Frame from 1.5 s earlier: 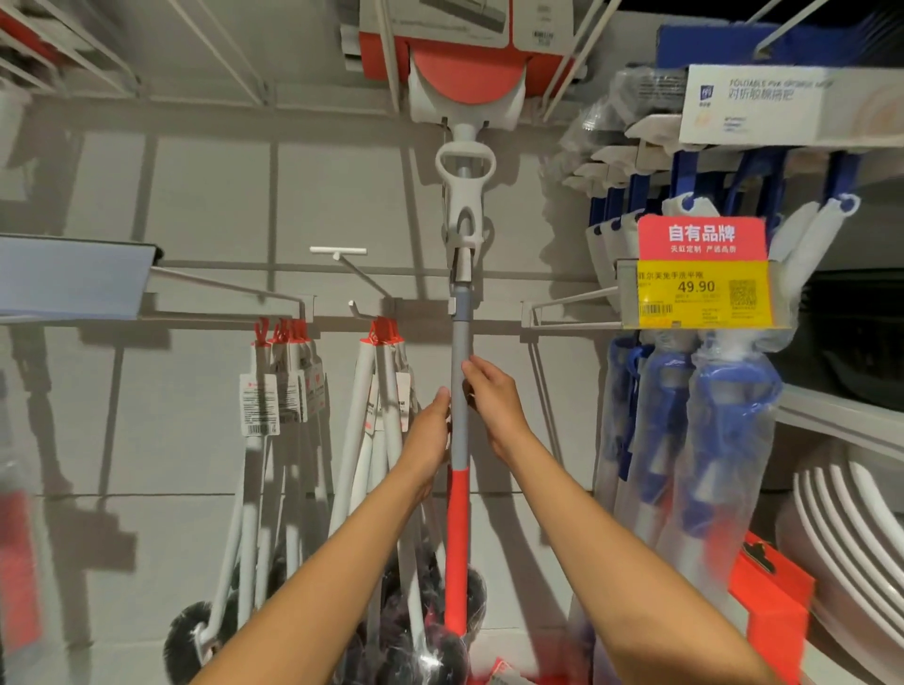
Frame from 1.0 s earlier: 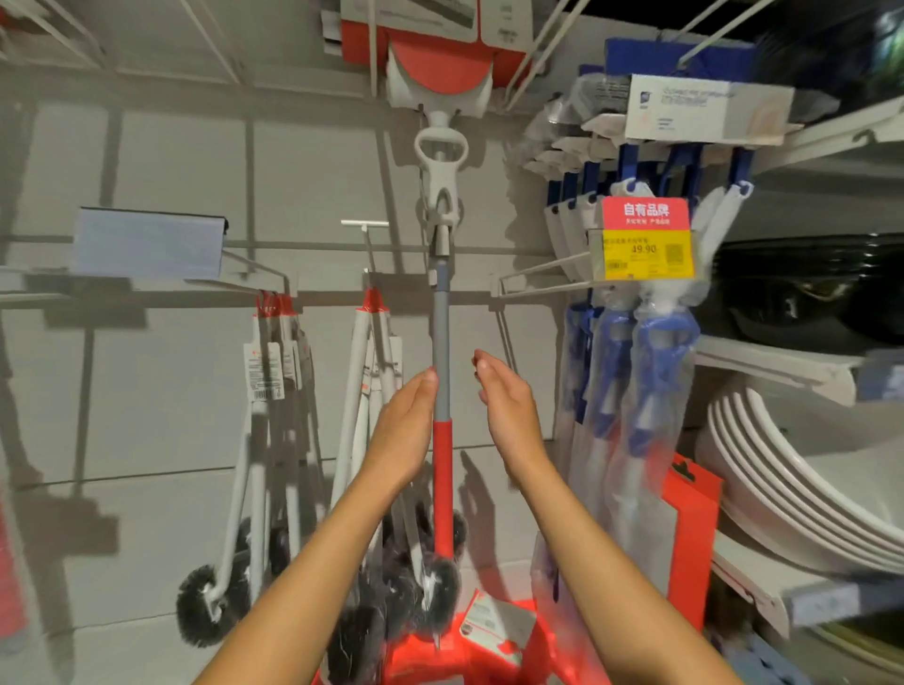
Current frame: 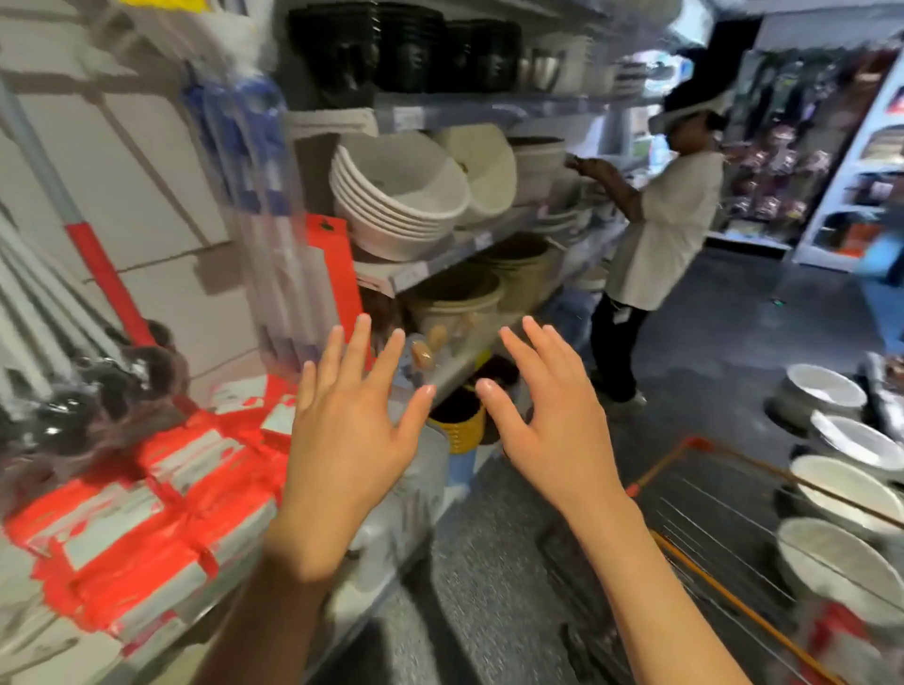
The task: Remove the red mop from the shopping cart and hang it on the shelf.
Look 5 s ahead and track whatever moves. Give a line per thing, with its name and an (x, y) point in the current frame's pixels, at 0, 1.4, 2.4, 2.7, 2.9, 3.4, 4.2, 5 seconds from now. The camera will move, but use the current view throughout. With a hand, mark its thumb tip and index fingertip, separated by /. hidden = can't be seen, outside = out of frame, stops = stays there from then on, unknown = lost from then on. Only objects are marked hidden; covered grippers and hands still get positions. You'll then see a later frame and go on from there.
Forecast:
left hand: (429, 388)/(399, 333) outside outside outside outside outside outside outside
right hand: (481, 380)/(500, 325) outside outside outside outside outside outside outside

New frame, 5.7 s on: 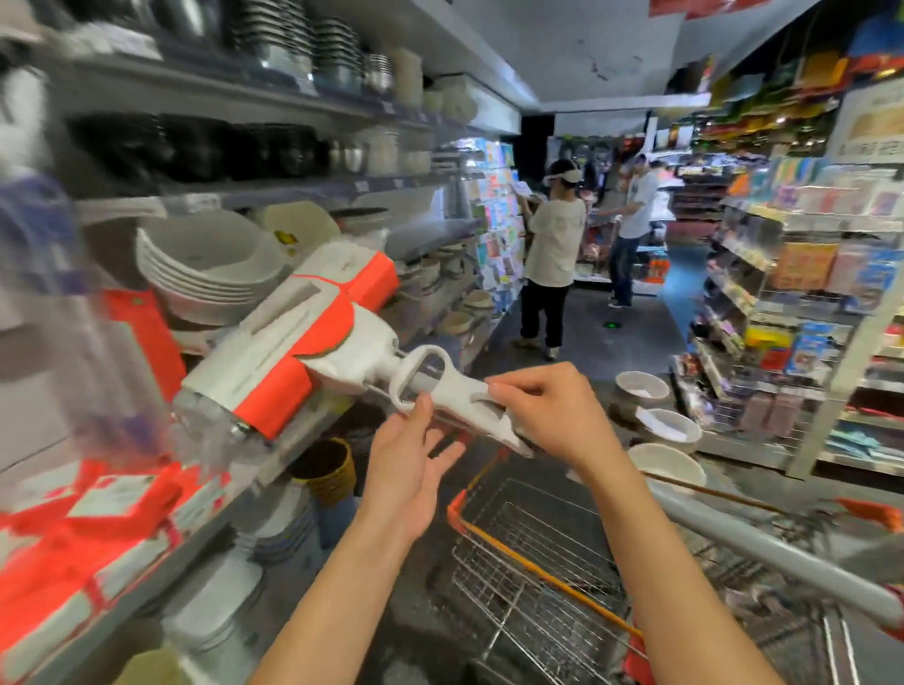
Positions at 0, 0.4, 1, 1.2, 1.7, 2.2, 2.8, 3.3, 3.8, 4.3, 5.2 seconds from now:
red and grey sponge mop: (629, 480) (386, 483) (169, 489) (126, 499) (159, 435) (164, 367) (22, 299) outside outside outside outside
left hand: (426, 399)/(439, 386) (273, 362)/(243, 329) (59, 343)/(5, 294) (40, 339)/outside (90, 279)/(50, 229) (67, 200)/(18, 145) outside outside outside outside outside
right hand: (492, 386)/(484, 382) (351, 384)/(347, 368) (159, 373)/(133, 355) (101, 294)/(89, 274) (122, 246)/(115, 217) (102, 184)/(82, 150) outside outside outside outside outside

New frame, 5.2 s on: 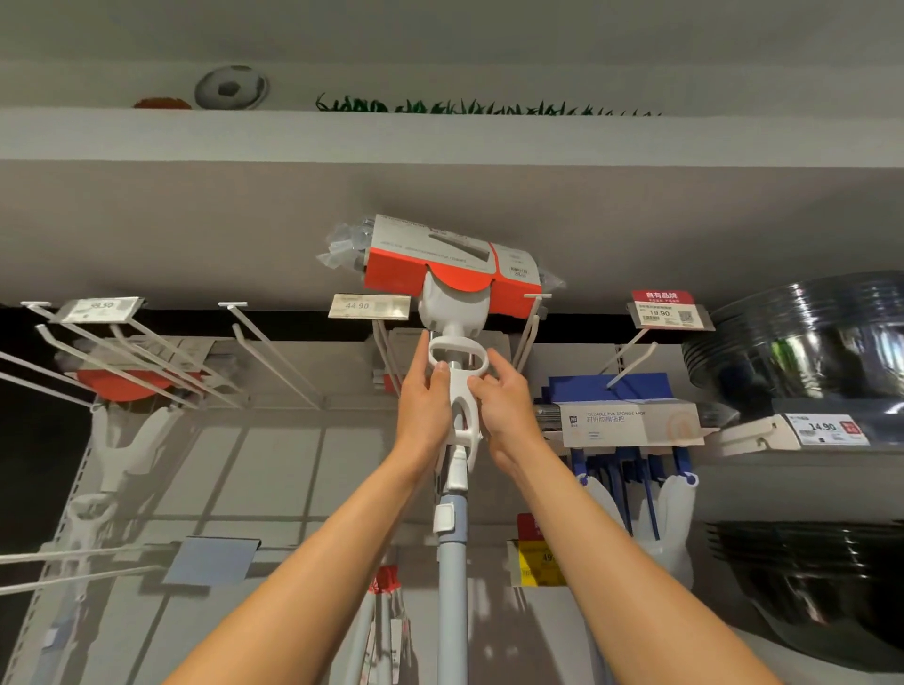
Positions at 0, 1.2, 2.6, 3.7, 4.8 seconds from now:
red and grey sponge mop: (452, 520) (450, 550) (444, 544) (447, 537) (456, 556)
left hand: (441, 364)/(427, 328) (421, 483)/(456, 489) (435, 657)/outside outside/(435, 662) outside
right hand: (466, 385)/(456, 356) (453, 456)/(449, 430) (438, 594)/(455, 550) (443, 594)/(459, 544) (452, 607)/(465, 559)

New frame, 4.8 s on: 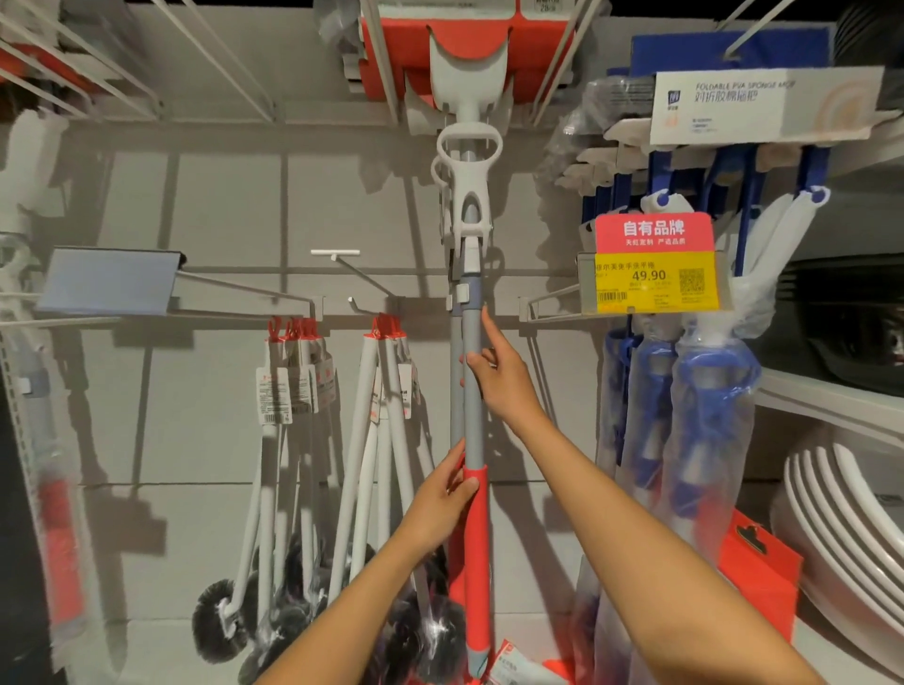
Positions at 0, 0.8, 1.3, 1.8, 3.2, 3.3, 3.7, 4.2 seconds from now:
left hand: (476, 479)/(463, 438) (462, 453)/(456, 425) (430, 431)/(451, 415) (486, 617)/(478, 509) unknown
right hand: (468, 353)/(483, 306) (465, 359)/(475, 312) (473, 384)/(485, 352) (556, 569)/(584, 497) unknown

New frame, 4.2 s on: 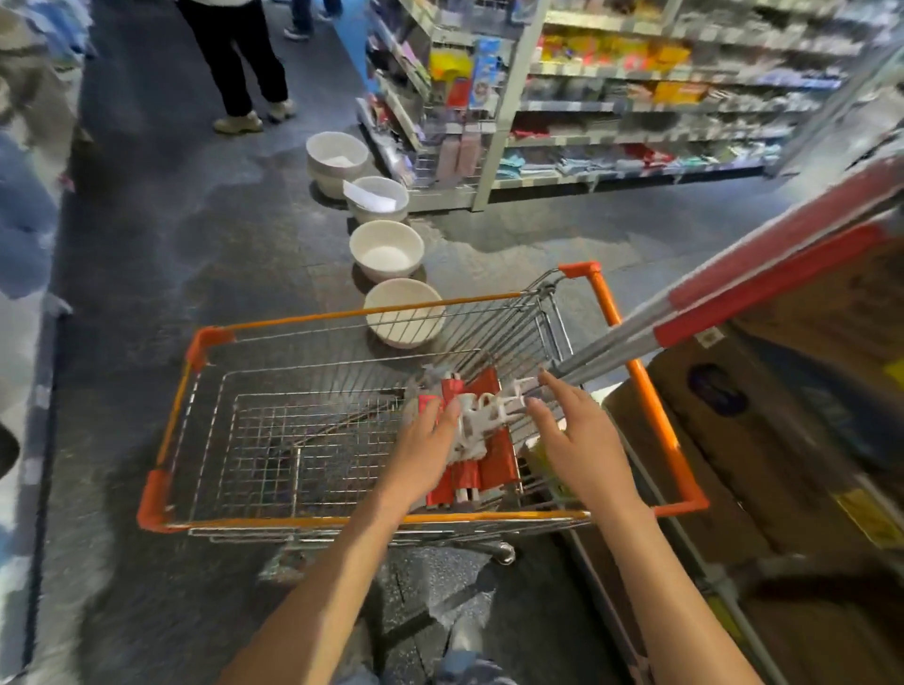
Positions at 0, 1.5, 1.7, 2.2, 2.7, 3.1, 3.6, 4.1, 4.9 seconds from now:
red and grey sponge mop: (568, 381) (590, 385) (594, 378) (611, 326) (645, 269) (626, 271) (264, 225) hidden hidden
left hand: (467, 389)/(464, 389) (484, 419)/(492, 417) (487, 417)/(494, 413) (467, 370)/(484, 363) (419, 292)/(433, 284) (319, 215)/(314, 192) outside unknown
right hand: (527, 400)/(540, 369) (503, 401)/(513, 407) (515, 395)/(510, 400) (509, 346)/(493, 349) (476, 277)/(455, 265) (411, 205)/(385, 178) (171, 116)/(82, 52) unknown

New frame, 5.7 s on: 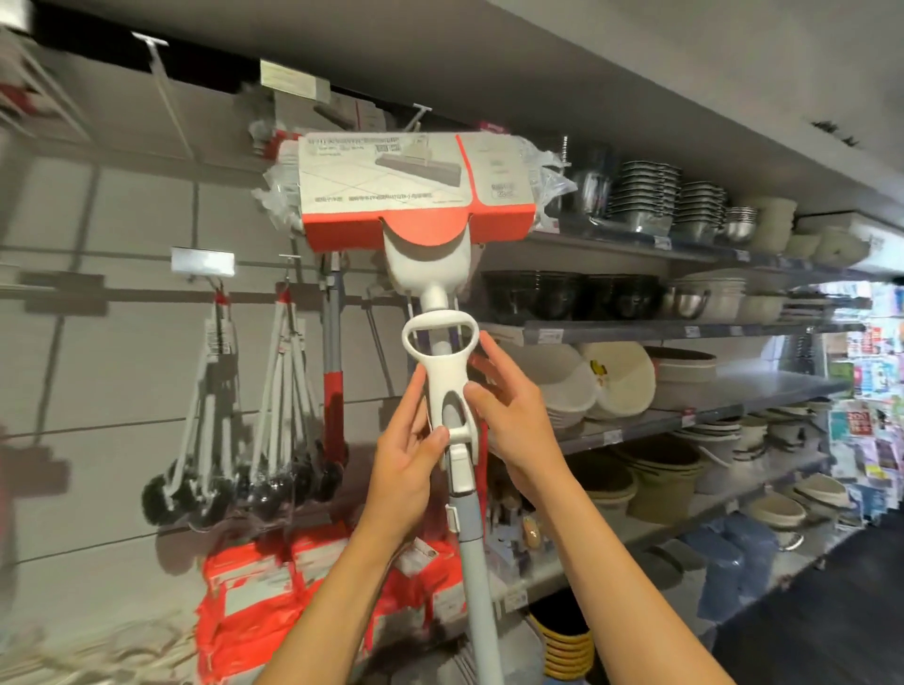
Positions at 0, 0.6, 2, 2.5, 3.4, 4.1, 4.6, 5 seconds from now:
red and grey sponge mop: (466, 516) (406, 424) (412, 292) (387, 258) (369, 264) (354, 268) (349, 271) (346, 274)
left hand: (447, 427)/(424, 371) (406, 349)/(387, 304) (415, 236)/(399, 196) (385, 200)/(379, 157) (366, 215)/(356, 181) (353, 220)/(346, 194) (347, 225)/(339, 202) (340, 232)/(338, 213)
right hand: (470, 388)/(475, 334) (422, 338)/(435, 286) (415, 221)/(423, 184) (393, 184)/(401, 151) (377, 204)/(379, 175) (359, 210)/(357, 189) (352, 216)/(354, 198) (347, 226)/(345, 205)

